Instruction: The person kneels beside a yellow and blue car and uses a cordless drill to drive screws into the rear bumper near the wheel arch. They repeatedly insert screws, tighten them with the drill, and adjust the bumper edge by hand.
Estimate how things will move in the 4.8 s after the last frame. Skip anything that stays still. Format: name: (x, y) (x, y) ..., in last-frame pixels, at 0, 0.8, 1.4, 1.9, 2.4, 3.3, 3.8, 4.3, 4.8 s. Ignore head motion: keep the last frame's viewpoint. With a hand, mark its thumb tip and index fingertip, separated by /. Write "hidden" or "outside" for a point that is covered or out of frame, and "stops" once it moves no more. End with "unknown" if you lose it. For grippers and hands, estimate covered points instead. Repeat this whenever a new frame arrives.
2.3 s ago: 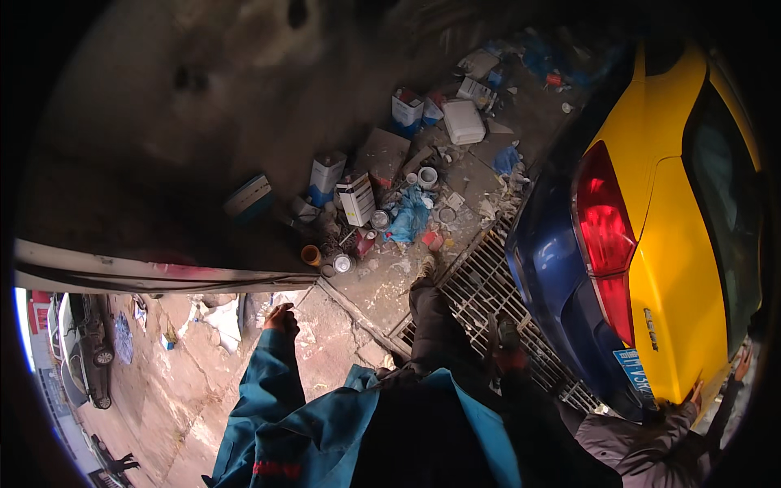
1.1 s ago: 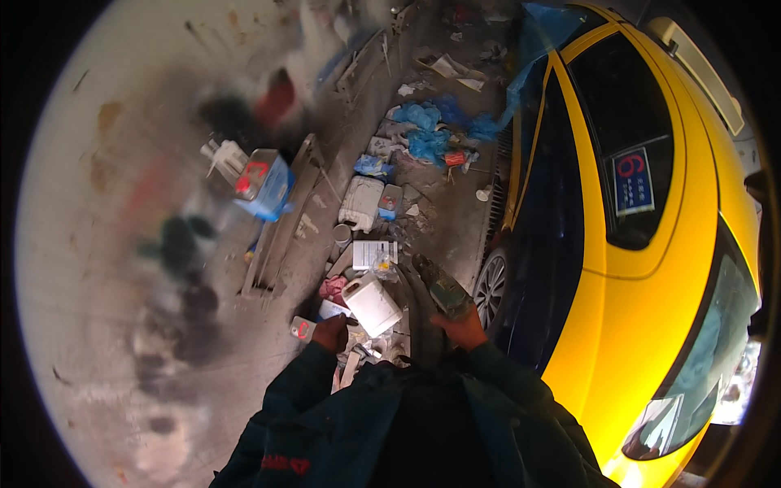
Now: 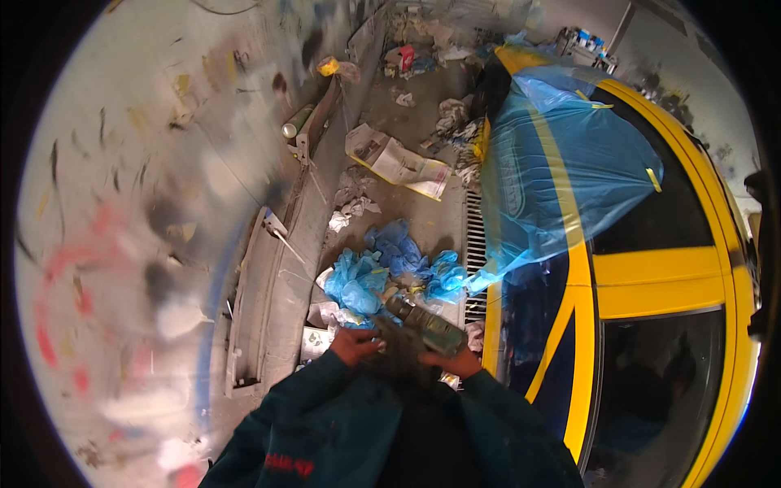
teal cordless drill: (432, 328) (452, 131) (465, 103) (462, 64) (456, 71) (460, 94) (454, 94) (451, 96) (444, 90)
dusty black plastic mud flap: hidden (403, 56) (429, 26) (440, 16) (448, 35) (456, 83) stops
left hand: (385, 342)/(384, 343) (361, 108)/(358, 115) (400, 66)/(397, 69) (419, 51)/(414, 53) (427, 61)/(422, 62) (453, 112)/(452, 113) (438, 109)/(438, 111) (435, 108)/(436, 108) (451, 80)/(455, 84)
right hand: (421, 360)/(421, 326) (440, 138)/(442, 138) (454, 101)/(457, 104) (453, 62)/(455, 64) (448, 68)/(449, 70) (453, 91)/(456, 93) (447, 93)/(449, 95) (444, 94)/(446, 96) (436, 88)/(441, 89)

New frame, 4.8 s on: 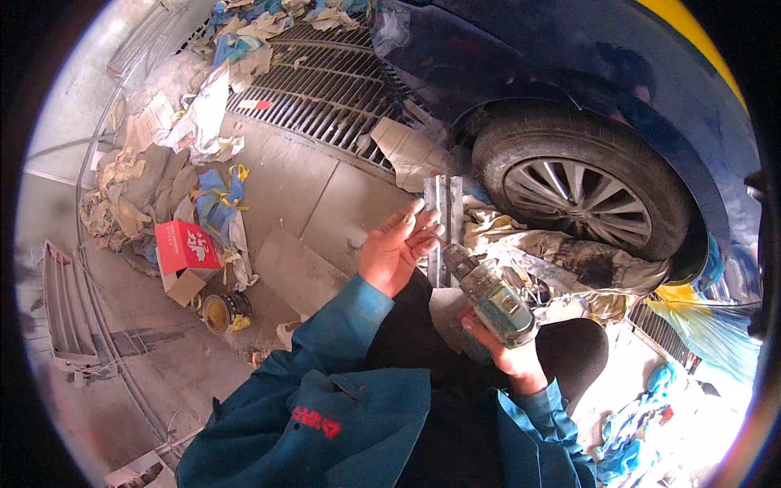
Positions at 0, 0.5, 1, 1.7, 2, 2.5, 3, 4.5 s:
teal cordless drill: (493, 303) (496, 303) (497, 306) (502, 302) stops
left hand: (407, 215)/(421, 204) (419, 209)/(443, 208) (420, 213)/(442, 211) (432, 212)/(451, 212) (434, 213)/(455, 214) (437, 210)/(473, 220) (433, 208)/(475, 217) (436, 211)/(478, 226)

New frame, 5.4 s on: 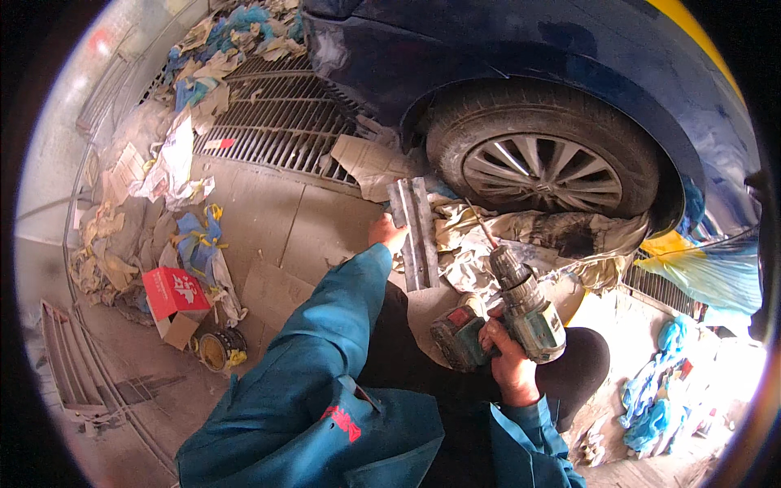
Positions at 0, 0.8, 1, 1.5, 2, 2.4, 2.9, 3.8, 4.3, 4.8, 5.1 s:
teal cordless drill: (526, 310) (520, 293) (524, 283) (507, 249) (520, 229) (518, 222) (516, 213) (476, 184) (471, 179) stops
dusty black plastic mud flap: (415, 233) (445, 160) (458, 134) (471, 108) (462, 90) (469, 81) (478, 80) (466, 71) (464, 72) (465, 66) (471, 68)
small dark screw: (470, 205) (459, 188) (460, 183) (443, 153) (470, 135) (474, 129) (474, 125) hidden hidden hidden hidden
left hand: (408, 227)/(390, 220) (420, 177)/(415, 178) (429, 152)/(425, 151) (455, 123)/(453, 125) (455, 100)/(459, 97) (472, 84)/(474, 87) (490, 78)/(493, 81) (480, 76)/(486, 78) (474, 77)/(488, 80) (476, 70)/(491, 77) (481, 73)/(500, 81)
right hand: (485, 325)/(491, 312) (484, 307)/(489, 297) (489, 296)/(493, 284) (482, 268)/(486, 240) (501, 240)/(499, 226) (504, 234)/(496, 213) (503, 227)/(496, 207) (465, 201)/(459, 184) (455, 195)/(452, 190) stops

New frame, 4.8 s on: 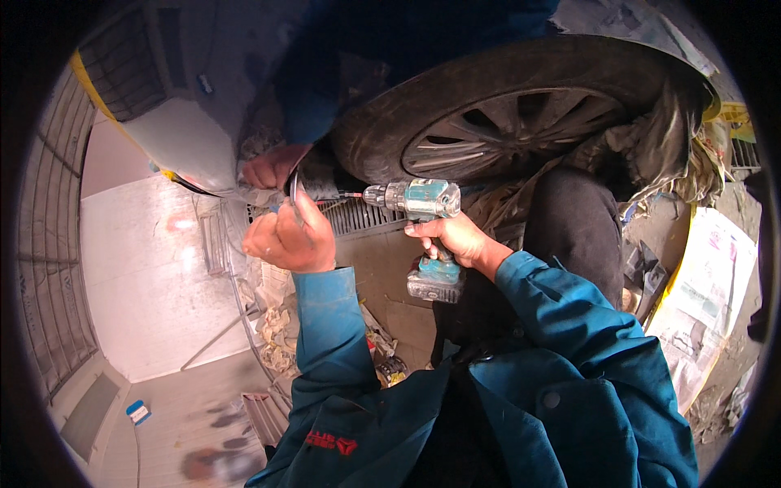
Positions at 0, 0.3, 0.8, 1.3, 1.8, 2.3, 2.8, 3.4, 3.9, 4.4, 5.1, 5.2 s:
teal cordless drill: (422, 203) (423, 205) (425, 206) (427, 205) (427, 204) (430, 204) (433, 202) (435, 203) (405, 268) (467, 220) (489, 251) (498, 252)
dusty black plastic mud flap: (295, 188) (293, 193) (294, 200) (296, 203) (302, 206) (309, 203) (323, 202) (322, 200) (317, 209) (289, 304) (388, 325) (400, 314)
left hand: (297, 189)/(289, 205) (295, 194)/(287, 211) (296, 198)/(289, 219) (297, 202)/(290, 225) (302, 201)/(292, 223) (306, 201)/(297, 222) (312, 199)/(303, 215) (308, 201)/(304, 219) (313, 204)/(301, 225) (326, 307)/(316, 314) (428, 322)/(429, 328) (438, 314)/(438, 319)
right hand: (408, 232)/(411, 227) (409, 236)/(412, 231) (411, 237)/(413, 234) (412, 235)/(415, 233) (414, 235)/(414, 232) (417, 237)/(419, 233) (420, 235)/(425, 230) (420, 237)/(422, 231) (412, 293)/(408, 276) (466, 248)/(459, 232) (491, 272)/(497, 254) (497, 275)/(503, 255)

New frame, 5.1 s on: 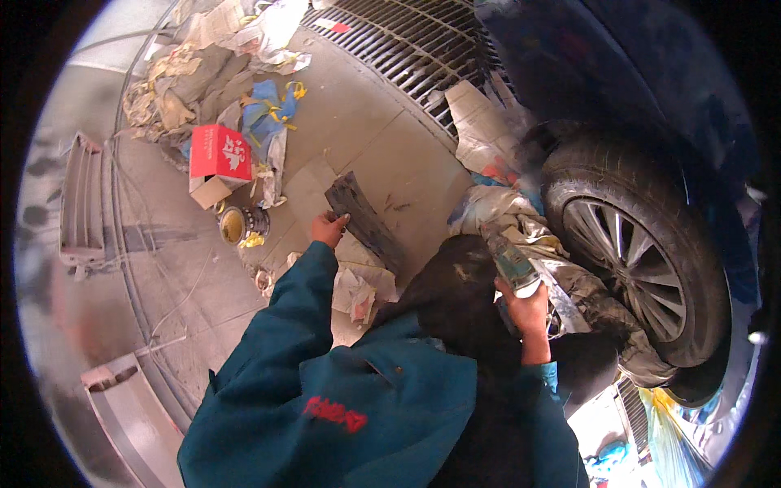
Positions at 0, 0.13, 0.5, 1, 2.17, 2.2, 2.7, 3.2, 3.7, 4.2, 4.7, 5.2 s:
teal cordless drill: (512, 265) (516, 273) (521, 284) (513, 287) (494, 308) (493, 308) (504, 305) (513, 305) (526, 312) stops
dusty black plastic mud flap: (365, 221) (381, 218) (377, 203) (377, 203) (377, 203) (377, 203) (377, 203) (377, 203) (391, 225) (393, 226) (395, 220) (431, 175)
left hand: (347, 216)/(340, 221) (360, 216)/(352, 219) (395, 219)/(392, 206) (419, 206)/(418, 201) (448, 222)/(453, 220) (448, 222)/(453, 221) (453, 227)/(456, 230) (447, 223)/(460, 214) (386, 230)/(368, 232) (391, 227)/(374, 230) (389, 220)/(379, 220) (408, 186)/(399, 185)
right hand: (499, 281)/(511, 271) (501, 287)/(513, 276) (504, 298)/(515, 288) (494, 297)/(503, 288) (475, 316)/(482, 305) (476, 316)/(482, 306) (481, 320)/(488, 299) (488, 317)/(506, 291) (496, 320)/(509, 300) stops

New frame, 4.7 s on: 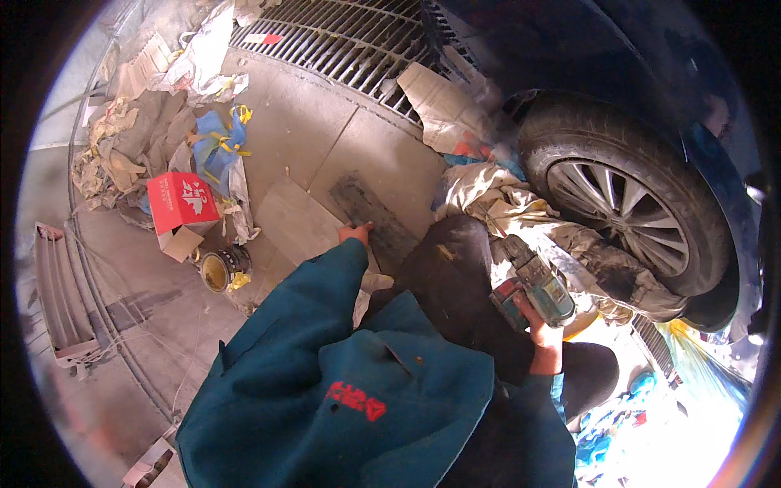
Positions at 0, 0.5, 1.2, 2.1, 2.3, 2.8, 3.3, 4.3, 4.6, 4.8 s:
teal cordless drill: (542, 288) (538, 289) (557, 295) (584, 264) (585, 256) (575, 222) (567, 194) (557, 181) stops
dusty black plastic mud flap: (375, 221) (409, 171) (624, 166) (585, 88) (580, 76) (555, 49) (533, 37) (529, 31) stops
small dark screw: hidden hidden (543, 196) (570, 170) (576, 169) (571, 148) (565, 112) (554, 100) stops
left hand: (369, 222)/(358, 224) (387, 188)/(377, 189) (554, 158)/(564, 153) (591, 111)/(585, 104) (591, 103)/(587, 110) (587, 88)/(591, 87) (578, 81)/(570, 75) (576, 76)/(565, 74) stops
right hand: (512, 299)/(521, 279) (513, 300)/(522, 281) (530, 303)/(543, 288) (563, 277)/(569, 253) (568, 273)/(572, 247) (561, 241)/(561, 217) (549, 207)/(551, 199) (539, 191)/(540, 186) stops

